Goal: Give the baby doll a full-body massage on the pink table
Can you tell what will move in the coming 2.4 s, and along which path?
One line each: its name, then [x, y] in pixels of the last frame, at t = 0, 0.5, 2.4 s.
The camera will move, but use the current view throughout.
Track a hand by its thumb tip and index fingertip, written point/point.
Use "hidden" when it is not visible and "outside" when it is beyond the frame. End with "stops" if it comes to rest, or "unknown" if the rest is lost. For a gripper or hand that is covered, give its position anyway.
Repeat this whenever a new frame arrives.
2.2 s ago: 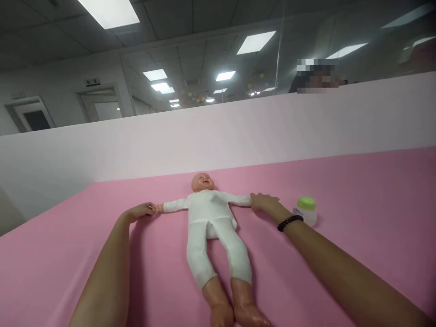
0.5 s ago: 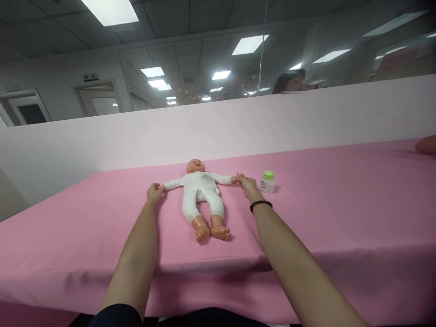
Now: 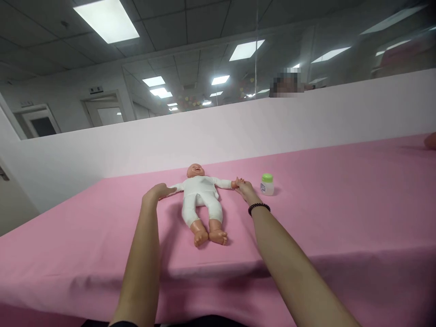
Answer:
left hand: [179, 191]/[168, 195] [200, 235]/[193, 238] [166, 203]/[160, 202]

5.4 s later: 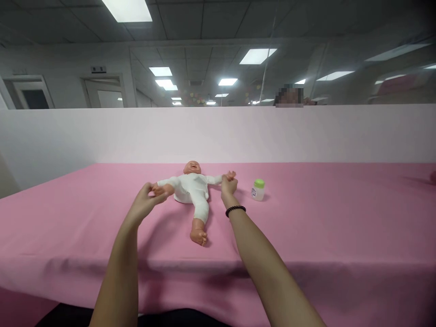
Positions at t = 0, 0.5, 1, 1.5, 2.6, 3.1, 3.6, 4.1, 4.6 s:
left hand: [164, 200]/[153, 199] [185, 187]/[176, 183] [169, 233]/[163, 225] [156, 183]/[147, 182] [166, 177]/[164, 176] [168, 175]/[166, 175] [183, 179]/[184, 177] [170, 176]/[168, 176] [164, 176]/[162, 178]
right hand: [224, 178]/[226, 176] [200, 179]/[198, 175] [226, 178]/[231, 177] [194, 206]/[205, 205] [215, 216]/[217, 214] [211, 205]/[211, 200] [194, 189]/[194, 183] [211, 208]/[212, 202] [217, 219]/[220, 213]

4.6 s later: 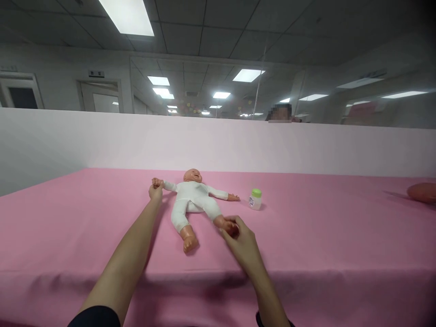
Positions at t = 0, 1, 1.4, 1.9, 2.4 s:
right hand: [221, 228]/[222, 222] [217, 219]/[218, 214] [213, 221]/[214, 217] [197, 203]/[198, 199] [221, 241]/[222, 233]

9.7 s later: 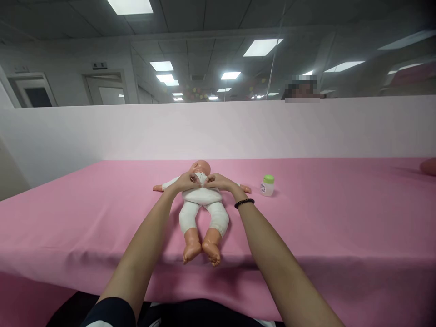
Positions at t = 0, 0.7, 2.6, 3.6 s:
left hand: [200, 187]/[200, 186] [199, 193]/[197, 193] [203, 190]/[200, 188] [197, 177]/[196, 175]
right hand: [205, 188]/[204, 189] [205, 194]/[208, 192] [205, 190]/[204, 190] [205, 180]/[204, 180]

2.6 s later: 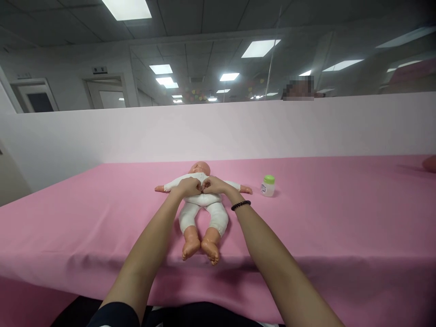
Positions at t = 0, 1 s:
left hand: [203, 192]/[201, 190] [197, 179]/[196, 177]
right hand: [206, 192]/[204, 192] [206, 181]/[204, 182]

